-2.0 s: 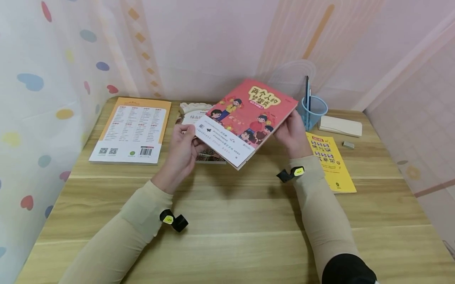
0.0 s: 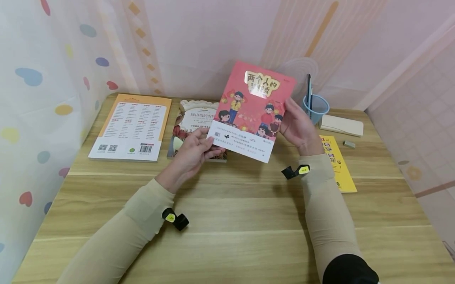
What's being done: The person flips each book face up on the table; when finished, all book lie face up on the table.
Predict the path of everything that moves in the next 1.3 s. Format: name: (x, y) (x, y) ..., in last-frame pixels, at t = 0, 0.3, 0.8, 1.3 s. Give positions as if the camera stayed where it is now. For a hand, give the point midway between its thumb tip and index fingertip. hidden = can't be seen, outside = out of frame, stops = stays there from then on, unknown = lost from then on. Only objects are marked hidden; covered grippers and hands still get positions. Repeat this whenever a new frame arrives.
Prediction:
red book with cartoon children: (252, 110) (245, 103) (246, 104) (250, 110)
right hand: (270, 93) (262, 98) (263, 99) (266, 102)

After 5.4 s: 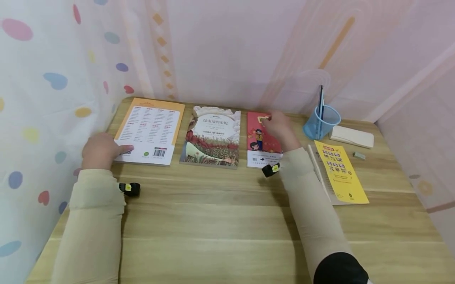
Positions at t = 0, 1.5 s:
right hand: (252, 116) (178, 102)

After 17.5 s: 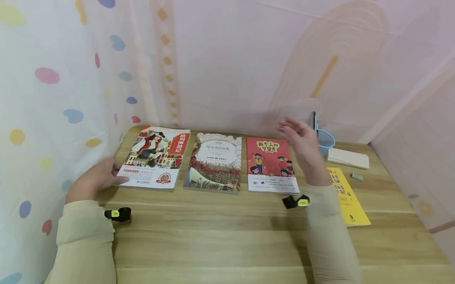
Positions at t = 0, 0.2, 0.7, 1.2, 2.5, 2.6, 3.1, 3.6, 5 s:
yellow book: (344, 196) (344, 196) (344, 196) (344, 196) (344, 196) (344, 196) (338, 197) (341, 193) (333, 184)
left hand: (116, 175) (116, 175) (116, 174) (116, 174) (121, 169) (126, 165) (182, 172) (189, 175) (205, 185)
right hand: (273, 123) (305, 129) (338, 152) (324, 168) (323, 171) (323, 171) (323, 172) (329, 166) (324, 154)

